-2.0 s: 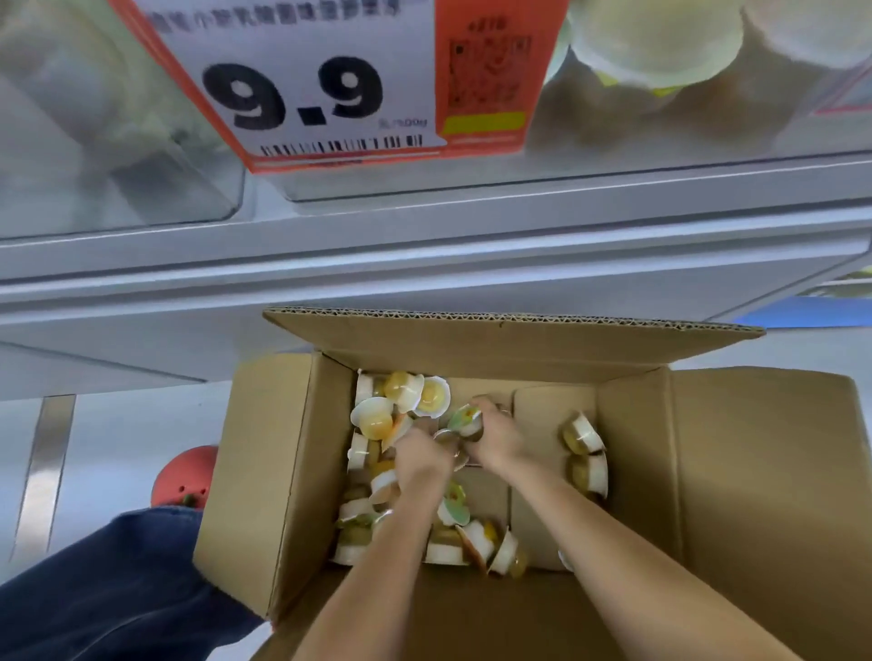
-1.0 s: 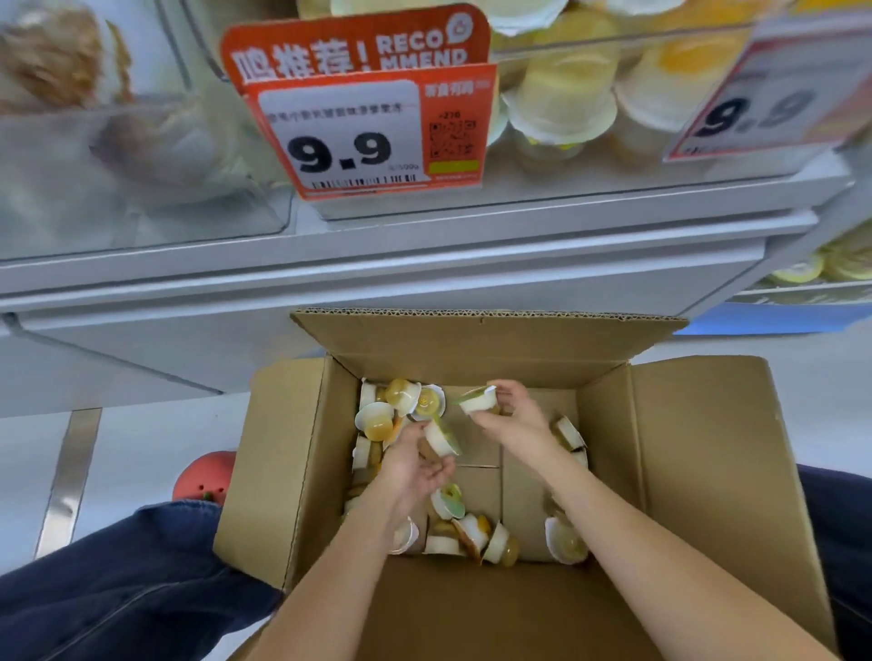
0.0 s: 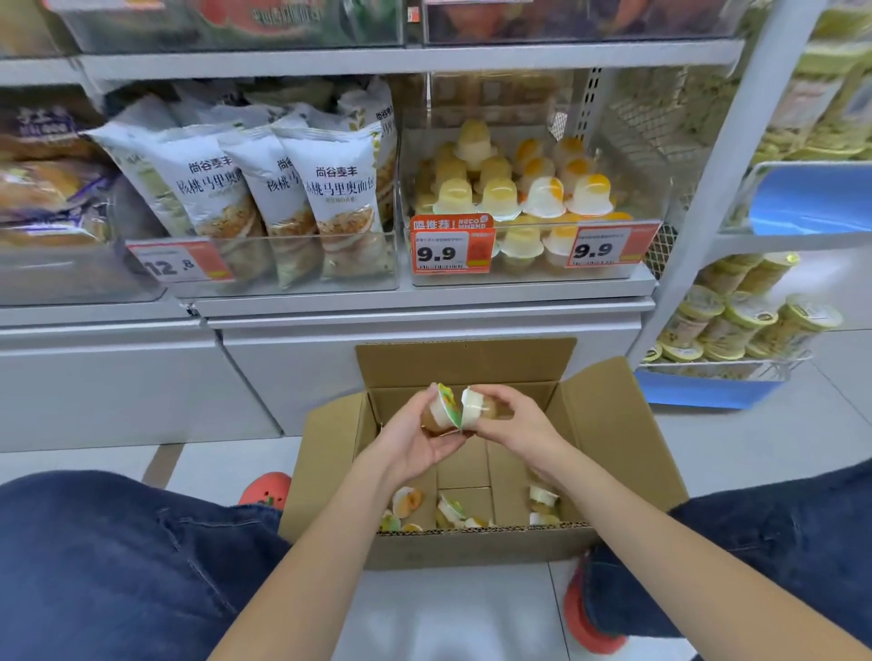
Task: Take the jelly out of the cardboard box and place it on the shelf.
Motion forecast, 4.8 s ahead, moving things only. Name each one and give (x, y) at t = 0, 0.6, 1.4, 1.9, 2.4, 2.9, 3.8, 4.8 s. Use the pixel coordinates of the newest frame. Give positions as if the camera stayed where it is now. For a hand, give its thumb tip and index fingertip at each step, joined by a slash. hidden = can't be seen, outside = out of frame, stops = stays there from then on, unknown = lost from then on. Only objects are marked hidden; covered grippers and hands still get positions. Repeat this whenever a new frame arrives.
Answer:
yellow jelly cup with green lid: (478, 408) (479, 333) (517, 142) (483, 147) (477, 158) stops
yellow jelly cup with green lid: (441, 410) (452, 338) (488, 154) (476, 169) (477, 183) stops
yellow jelly cup with green lid: (451, 510) (451, 510) (451, 510) (451, 510) (451, 510) (451, 510) (458, 487) (482, 412)
yellow jelly cup with green lid: (537, 503) (537, 503) (537, 503) (537, 503) (537, 503) (537, 503) (513, 501) (510, 397)
left hand: (443, 388)/(459, 402) (465, 333)/(475, 337) (404, 349)/(403, 319) (406, 345)/(394, 291) (417, 366)/(416, 320) (431, 471)/(441, 453) (465, 502)/(453, 468) (493, 446)/(482, 390)
right hand: (466, 423)/(467, 391) (456, 361)/(451, 314) (482, 173)/(494, 135) (462, 177)/(483, 129) (473, 188)/(474, 134) (515, 465)/(495, 450) (505, 484)/(506, 490) (496, 384)/(485, 386)

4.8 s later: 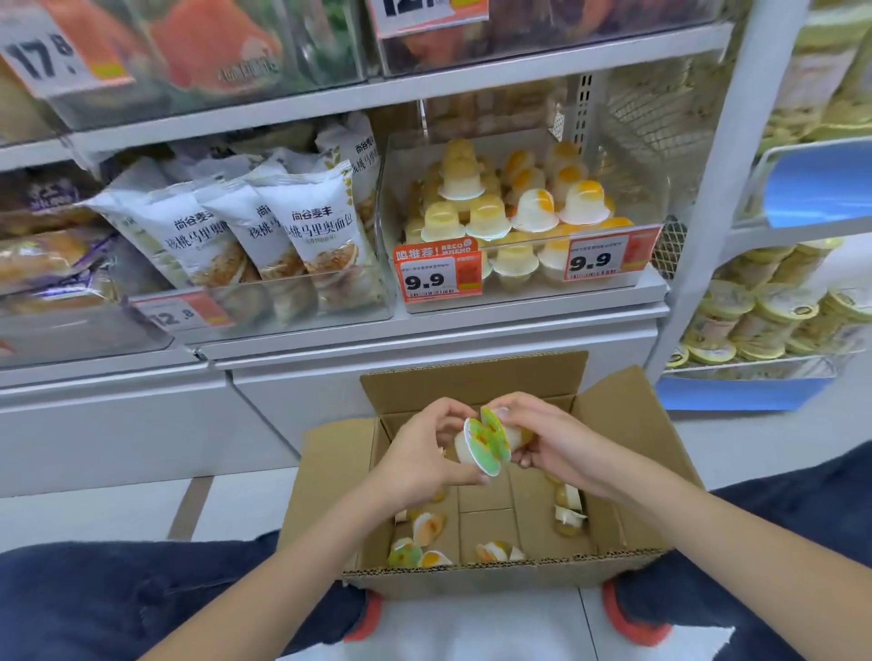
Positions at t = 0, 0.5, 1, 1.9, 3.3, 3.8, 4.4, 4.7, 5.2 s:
yellow jelly cup with green lid: (477, 447) (471, 420) (463, 412) (497, 140) hidden hidden hidden hidden hidden
yellow jelly cup with green lid: (504, 431) (498, 398) (494, 397) (528, 122) (504, 150) stops
yellow jelly cup with green lid: (480, 556) (480, 556) (480, 556) (480, 556) (480, 556) (480, 556) (475, 540) (456, 472) (445, 391)
yellow jelly cup with green lid: (568, 521) (568, 521) (568, 521) (568, 521) (568, 521) (553, 504) (534, 483) (523, 471) (468, 363)
left hand: (491, 482)/(478, 422) (499, 449)/(478, 393) (500, 439)/(481, 377) (408, 306)/(388, 233) (451, 455)/(461, 438) (475, 558)/(486, 533) (475, 538)/(466, 541) (457, 466)/(465, 475) (447, 371)/(479, 378)
right hand: (492, 414)/(481, 417) (483, 428)/(483, 389) (483, 418)/(473, 396) (504, 142)/(520, 126) (557, 426)/(544, 421) (569, 511)/(540, 506) (578, 540)/(550, 514) (520, 454)/(513, 463) (464, 379)/(461, 340)

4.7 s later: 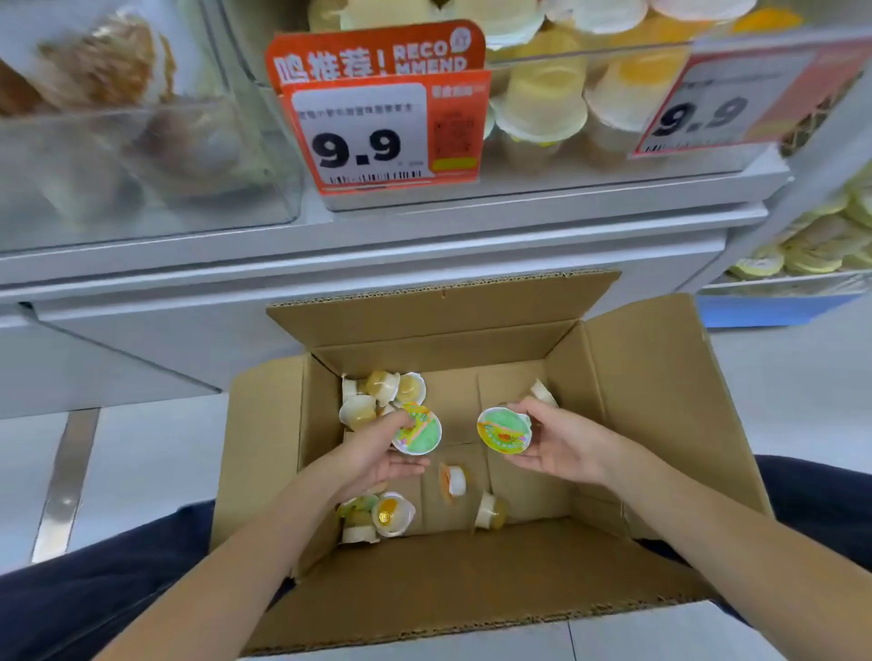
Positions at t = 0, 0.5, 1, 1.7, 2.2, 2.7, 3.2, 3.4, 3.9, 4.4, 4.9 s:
yellow jelly cup with green lid: (416, 429) (403, 425) (377, 492) outside outside outside stops
yellow jelly cup with green lid: (504, 429) (453, 424) (432, 456) outside outside outside stops
orange and white jelly cup: (452, 481) (452, 481) (452, 481) (452, 481) (452, 481) (452, 481) (452, 481) (452, 481) (450, 473) (448, 467) (372, 453)
left hand: (417, 423)/(427, 429) (403, 399)/(470, 389) (397, 514)/(463, 443) (376, 409)/(383, 301) (377, 421)/(392, 311) (398, 418)/(410, 343) (393, 453)/(393, 404) (375, 483)/(392, 444) (437, 494)/(459, 461) (447, 473)/(445, 442) (371, 437)/(390, 444)
right hand: (502, 409)/(491, 416) (447, 446)/(438, 328) (411, 523)/(375, 387) (647, 33)/outside outside outside (617, 26)/outside (533, 359)/(517, 330) (549, 435)/(518, 418) (513, 433)/(491, 414) (382, 414)/(382, 420)

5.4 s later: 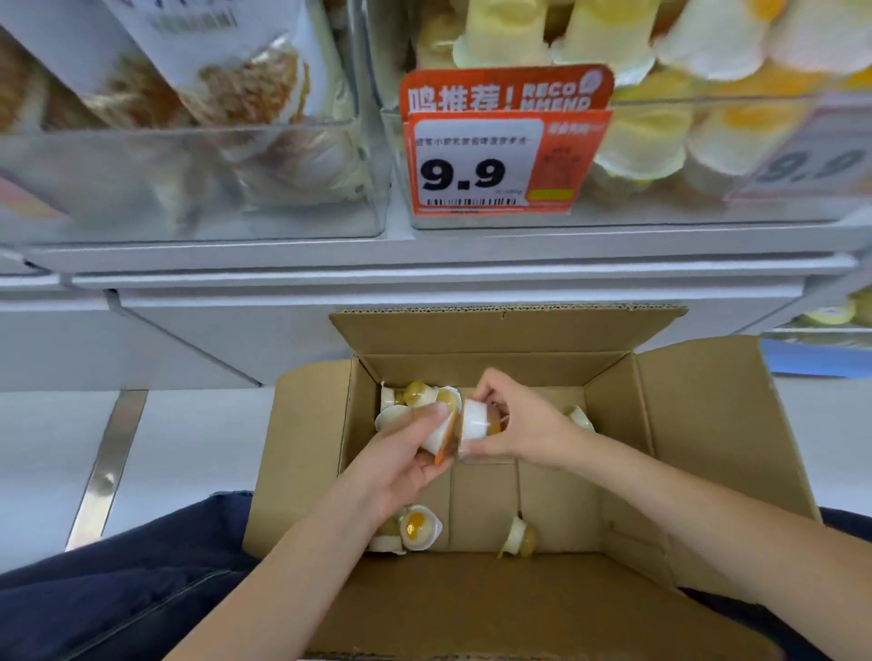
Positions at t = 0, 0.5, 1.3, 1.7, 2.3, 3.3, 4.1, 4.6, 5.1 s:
orange and white jelly cup: (437, 424) (472, 495) (498, 500) outside hidden hidden hidden hidden hidden
orange and white jelly cup: (481, 420) (548, 482) (585, 462) outside hidden outside stops
orange and white jelly cup: (413, 481) (413, 481) (413, 481) (413, 481) (413, 481) (413, 481) (419, 477) (425, 471) (461, 418)
orange and white jelly cup: (418, 526) (418, 526) (418, 526) (418, 526) (418, 526) (418, 526) (416, 530) (481, 473) (522, 410)
left hand: (451, 407)/(456, 409) (525, 501)/(520, 432) (585, 586)/(560, 443) (518, 468)/(499, 389) unknown
right hand: (455, 454)/(479, 412) (497, 583)/(506, 450) (521, 594)/(519, 442) outside unknown

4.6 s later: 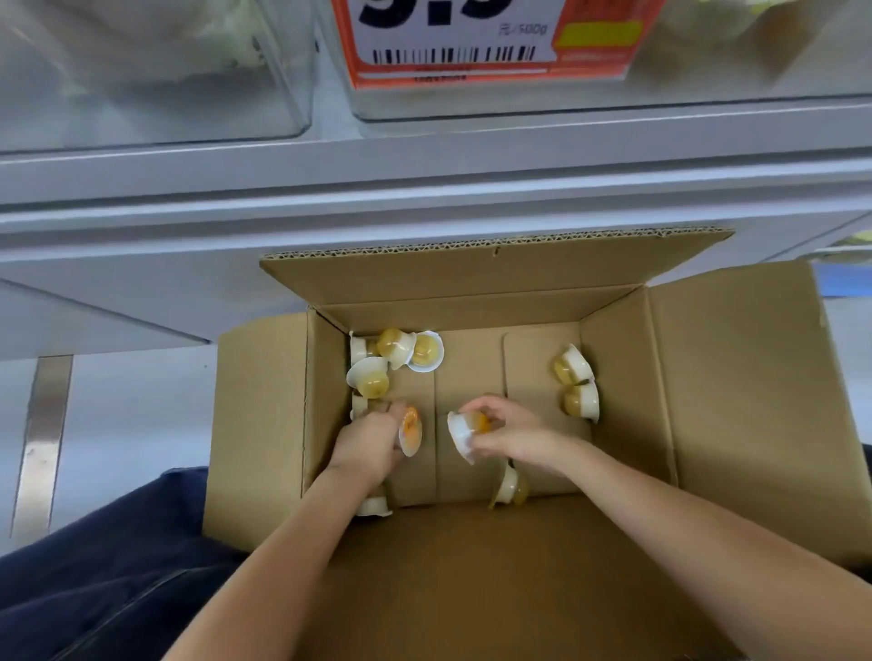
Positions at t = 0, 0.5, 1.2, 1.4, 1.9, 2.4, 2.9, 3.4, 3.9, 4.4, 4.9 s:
orange and white jelly cup: (407, 431) (447, 406) (465, 517) (474, 502) (506, 509) hidden outside outside outside outside outside
orange and white jelly cup: (469, 431) (540, 415) (564, 608) (573, 610) (620, 596) hidden hidden hidden outside hidden outside
left hand: (402, 442)/(405, 411) (495, 467)/(477, 363) (546, 597)/(506, 402) (541, 573)/(506, 397) (560, 564)/(565, 395) (471, 452)/(496, 351) (483, 449)/(516, 361) (485, 443)/(523, 355) (470, 451)/(508, 373) (467, 450)/(504, 378) (393, 449)/(408, 400)
right hand: (469, 445)/(457, 413) (536, 412)/(486, 358) (537, 631)/(459, 449) (537, 644)/(448, 451) (563, 595)/(500, 513) unknown

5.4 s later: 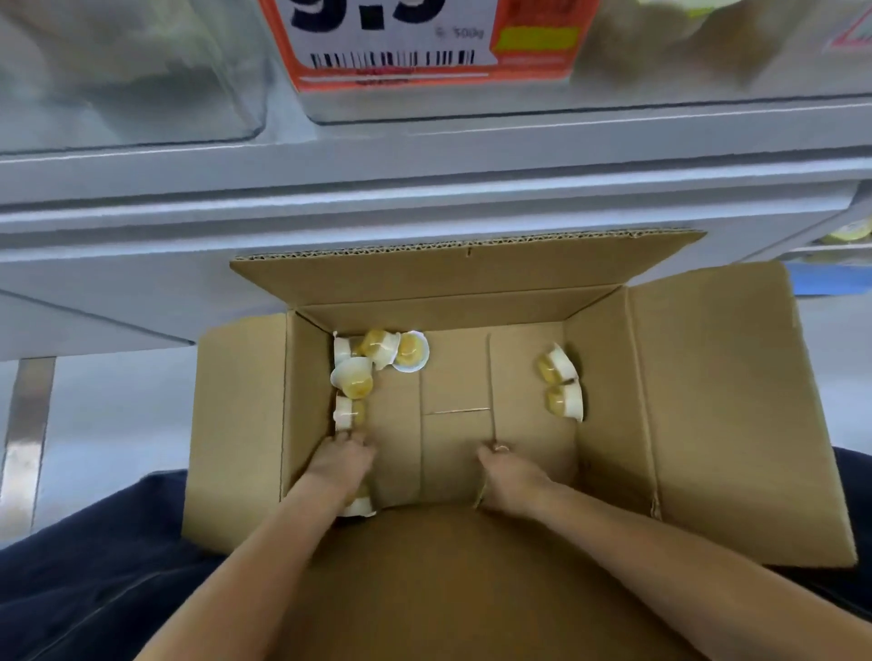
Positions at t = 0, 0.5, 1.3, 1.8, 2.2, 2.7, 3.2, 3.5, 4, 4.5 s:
yellow jelly cup with green lid: (375, 464) (403, 428) (437, 619) (435, 548) (430, 525) hidden hidden hidden hidden hidden
yellow jelly cup with green lid: (486, 491) (474, 441) (512, 562) (550, 552) (573, 604) hidden hidden hidden hidden hidden
left hand: (348, 466)/(369, 442) (403, 426)/(412, 424) (479, 580)/(532, 511) outside/(547, 496) outside/(530, 483) (479, 298)/(370, 30) unknown
right hand: (481, 495)/(475, 449) (457, 463)/(473, 414) (495, 580)/(450, 469) (480, 640)/(438, 458) outside/(431, 456) unknown

